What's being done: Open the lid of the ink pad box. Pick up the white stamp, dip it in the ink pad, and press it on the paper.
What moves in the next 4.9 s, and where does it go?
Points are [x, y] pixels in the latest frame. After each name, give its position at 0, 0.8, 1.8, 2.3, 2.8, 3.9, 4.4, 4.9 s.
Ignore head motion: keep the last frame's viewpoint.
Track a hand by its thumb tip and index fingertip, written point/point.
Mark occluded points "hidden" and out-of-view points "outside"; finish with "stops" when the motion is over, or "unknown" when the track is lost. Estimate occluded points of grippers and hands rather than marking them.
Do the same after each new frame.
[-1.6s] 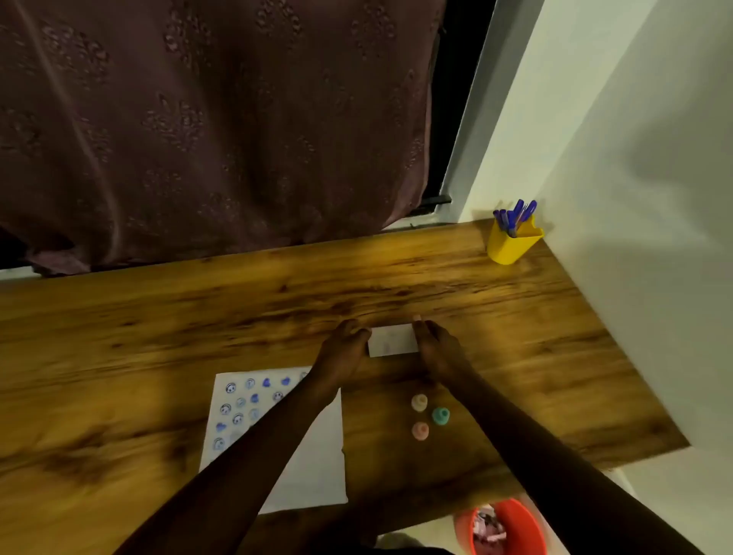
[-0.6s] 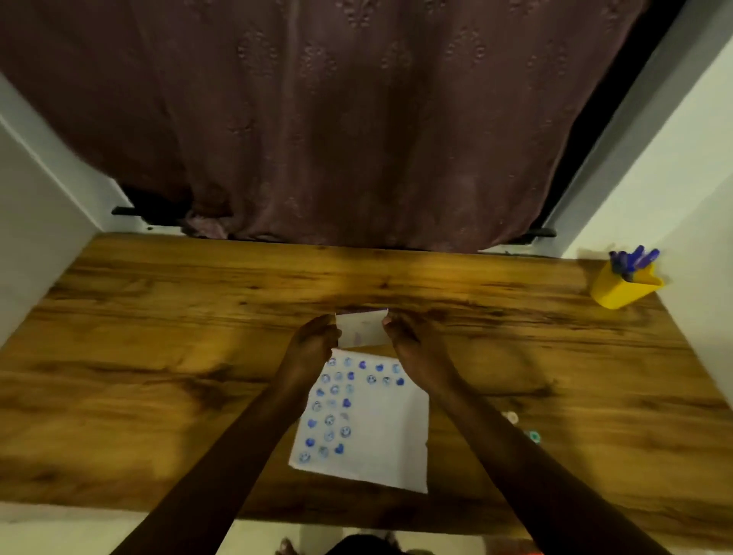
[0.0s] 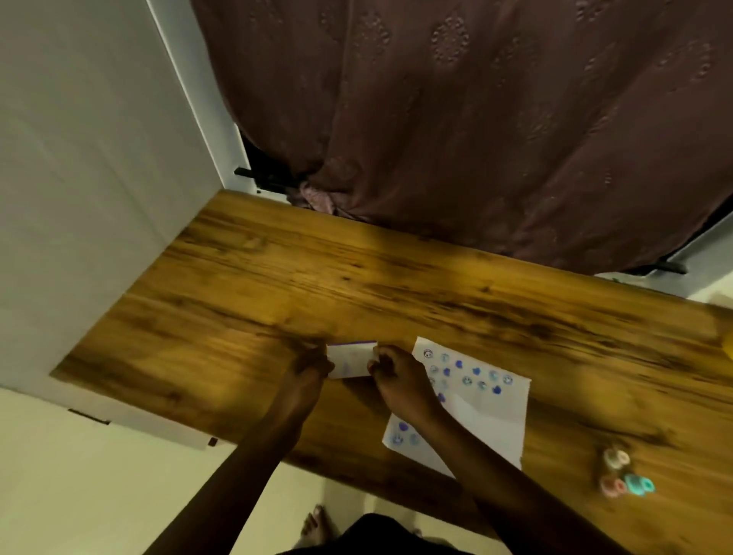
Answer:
left hand: [324, 365]/[327, 354] [335, 393]/[339, 363] [334, 365]/[339, 352] [334, 333]/[337, 336] [329, 328]/[341, 321] [441, 366]/[449, 358] [547, 422]/[555, 414] [570, 439]/[573, 424]
right hand: [372, 359]/[373, 345] [383, 381]/[382, 359] [377, 377]/[376, 371] [376, 376]/[375, 352] [377, 377]/[375, 366] [470, 376]/[471, 364] [606, 440]/[599, 422] [622, 460]/[621, 458]

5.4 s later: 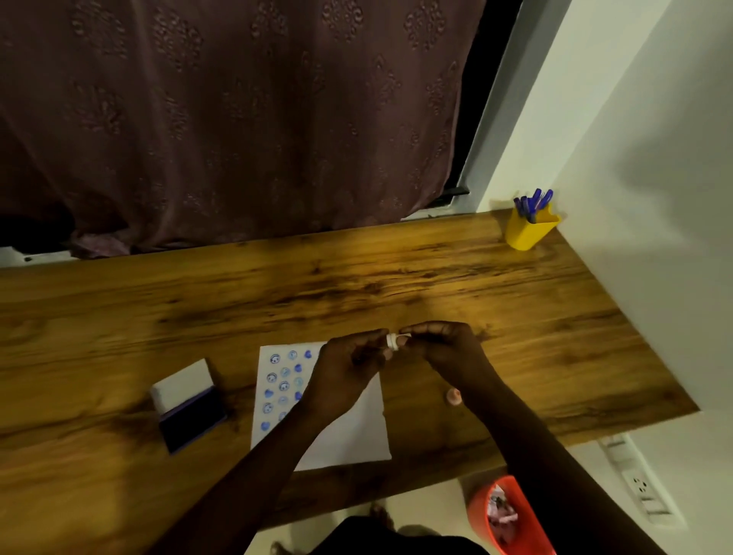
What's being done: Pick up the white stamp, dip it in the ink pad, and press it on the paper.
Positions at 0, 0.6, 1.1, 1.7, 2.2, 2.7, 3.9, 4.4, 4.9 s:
white stamp: [396, 341] [332, 349] [265, 368] [177, 416] [182, 422] [182, 421] [314, 373] [316, 377] [315, 360]
white stamp cap: hidden [321, 351] [203, 375] [117, 417] [121, 421] [141, 410] [237, 392] [243, 394] [250, 387]
left hand: [387, 351]/[395, 326] [321, 358]/[325, 343] [201, 385]/[206, 375] [119, 425]/[125, 415] [120, 427]/[129, 415] [141, 415]/[147, 405] [237, 396]/[234, 392] [244, 398]/[243, 392] [250, 392]/[251, 386]
right hand: [402, 342]/[401, 333] [339, 354]/[335, 339] [263, 377]/[259, 360] [171, 415]/[172, 408] [184, 419]/[180, 409] [184, 414]/[179, 403] [313, 379]/[310, 364] [312, 379]/[311, 364] [312, 365]/[319, 355]

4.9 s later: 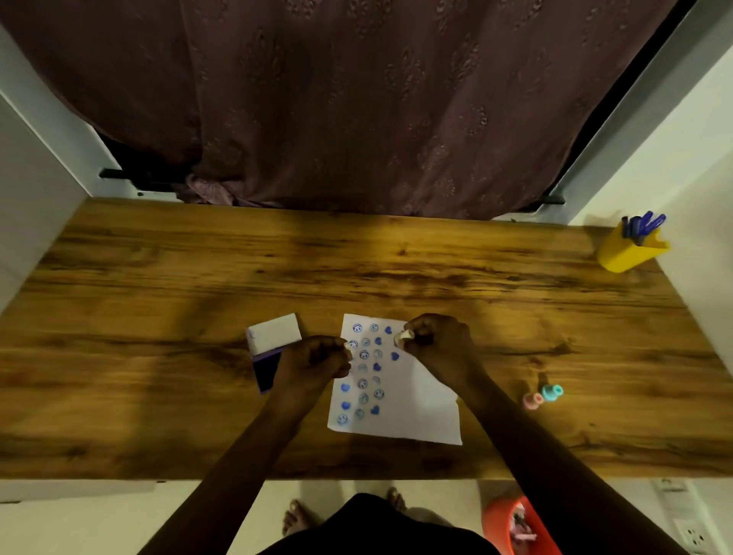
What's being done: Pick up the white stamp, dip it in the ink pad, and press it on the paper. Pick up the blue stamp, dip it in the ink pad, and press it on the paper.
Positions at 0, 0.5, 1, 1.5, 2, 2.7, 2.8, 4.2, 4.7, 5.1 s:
white stamp: [403, 336] [415, 357] [430, 360] [456, 361] [553, 357] [554, 350] stops
turquoise blue stamp: [552, 392] [552, 392] [552, 392] [552, 392] [552, 392] [552, 392] [552, 392] [412, 356] [388, 348] [318, 350]
white stamp cap: [347, 348] [401, 356] [425, 361] [452, 363] hidden hidden hidden hidden hidden hidden
turquoise blue stamp cap: hidden hidden hidden hidden hidden hidden hidden [412, 358] [358, 353] [264, 360]
left hand: [346, 352]/[348, 347] [402, 355]/[403, 348] [422, 362]/[428, 351] [442, 368]/[452, 355] [453, 373]/[461, 368] [467, 371]/[476, 367] [468, 370]/[476, 365] [408, 366]/[400, 336] [358, 355]/[359, 345] [257, 357]/[258, 346]
right hand: [401, 340]/[407, 333] [416, 363]/[420, 346] [438, 368]/[440, 350] [464, 369]/[466, 353] [561, 358]/[562, 360] [571, 351]/[571, 334] [574, 359]/[573, 353] [427, 360]/[423, 348] [390, 355]/[391, 338] [313, 354]/[308, 339]

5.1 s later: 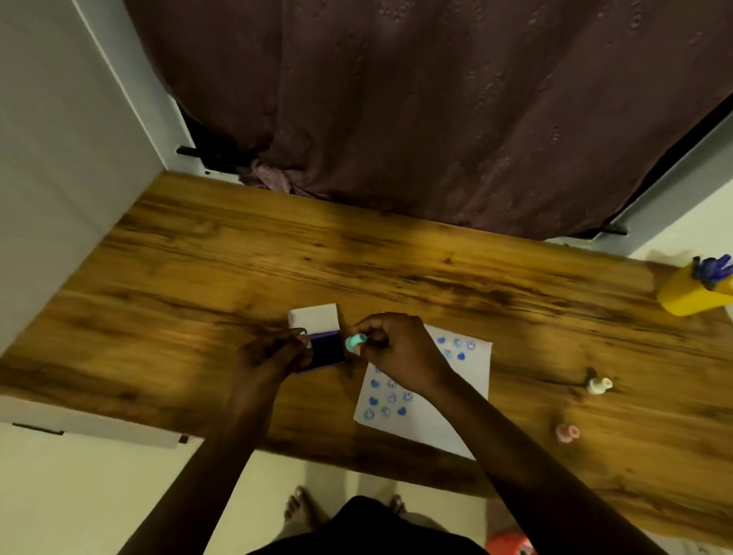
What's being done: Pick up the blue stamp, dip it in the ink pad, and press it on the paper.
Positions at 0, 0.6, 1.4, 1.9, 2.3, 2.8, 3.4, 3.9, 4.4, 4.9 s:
turquoise blue stamp: [356, 342] [321, 348] [321, 344] [414, 333] [452, 359] [446, 359] [445, 359] [470, 359] [479, 372] [497, 380]
turquoise blue stamp cap: [307, 342] [275, 344] [287, 337] [341, 341] [375, 346] [378, 345] [388, 342] [433, 356] [472, 372] [493, 380]
left hand: [301, 338]/[302, 328] [271, 348]/[278, 343] [283, 345]/[289, 336] [338, 346]/[339, 325] [374, 350]/[378, 342] [375, 348]/[378, 338] [387, 347]/[389, 338] [431, 352]/[432, 345] [467, 363]/[471, 357] [493, 373]/[492, 360]
right hand: [353, 344]/[350, 330] [320, 349]/[314, 336] [324, 344]/[316, 332] [414, 337]/[417, 324] [453, 361]/[452, 350] [444, 361]/[444, 349] [444, 359]/[446, 346] [470, 368]/[476, 351] [484, 382]/[486, 361] [505, 385]/[507, 369]

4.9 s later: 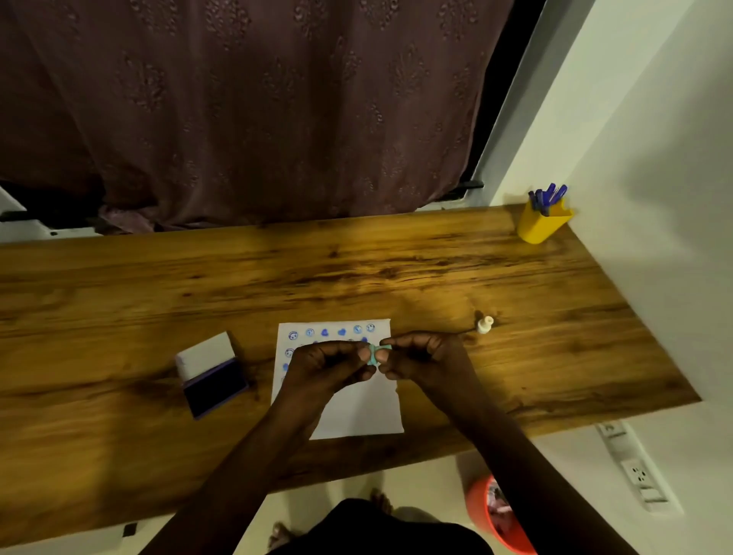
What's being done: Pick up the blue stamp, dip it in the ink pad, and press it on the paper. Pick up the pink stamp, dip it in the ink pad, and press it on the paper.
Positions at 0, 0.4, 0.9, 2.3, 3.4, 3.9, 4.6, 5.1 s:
turquoise blue stamp: [378, 354] [410, 346] [489, 340] stops
pink stamp: [467, 376] [467, 376] [467, 376] [467, 372] [330, 360] [258, 364] [219, 378] [219, 381]
pink stamp cap: hidden hidden hidden hidden [322, 364] [199, 384] [148, 396] [163, 389]
left hand: [364, 350]/[367, 336] [391, 350]/[396, 343] [405, 354]/[408, 348] [408, 357]/[410, 350] [311, 369]/[314, 354] [196, 392]/[200, 382] [144, 402]/[157, 391] [161, 398]/[169, 386]
right hand: [383, 356]/[382, 341] [418, 350]/[417, 333] [489, 339]/[493, 329] [465, 369]/[467, 364] [332, 364]/[328, 348] [252, 368]/[253, 357] [216, 377]/[211, 374] [219, 379]/[213, 371]

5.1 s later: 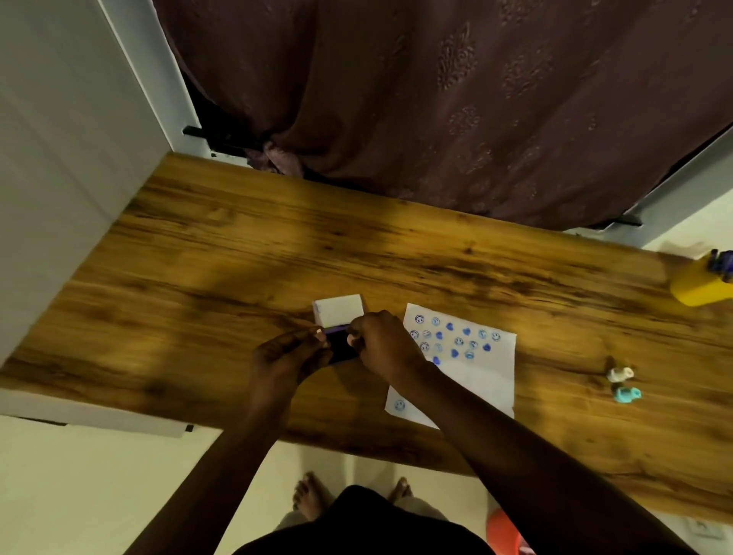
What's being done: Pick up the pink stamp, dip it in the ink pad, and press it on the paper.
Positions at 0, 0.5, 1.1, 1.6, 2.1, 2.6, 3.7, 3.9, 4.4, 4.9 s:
pink stamp: [353, 340] [377, 326] [494, 357] [489, 356] [489, 356] [536, 333] [551, 383] [583, 380] [622, 382] [617, 381]
pink stamp cap: [320, 333] [342, 333] [412, 345] [419, 339] [434, 341] [464, 344] [542, 381] hidden hidden hidden
left hand: [319, 340]/[323, 332] [342, 341]/[343, 330] [411, 352]/[412, 343] [421, 345]/[418, 339] [435, 343]/[432, 336] [469, 344]/[464, 338] [542, 371]/[543, 376] [543, 372]/[541, 377] [537, 379]/[537, 381] [537, 379]/[536, 376]
right hand: [356, 339]/[349, 329] [381, 323]/[374, 322] [496, 352]/[490, 348] [489, 352]/[486, 346] [488, 351]/[486, 345] [535, 338]/[536, 324] [559, 386]/[552, 376] [584, 386]/[585, 375] [625, 381]/[621, 381] [625, 378]/[621, 384]

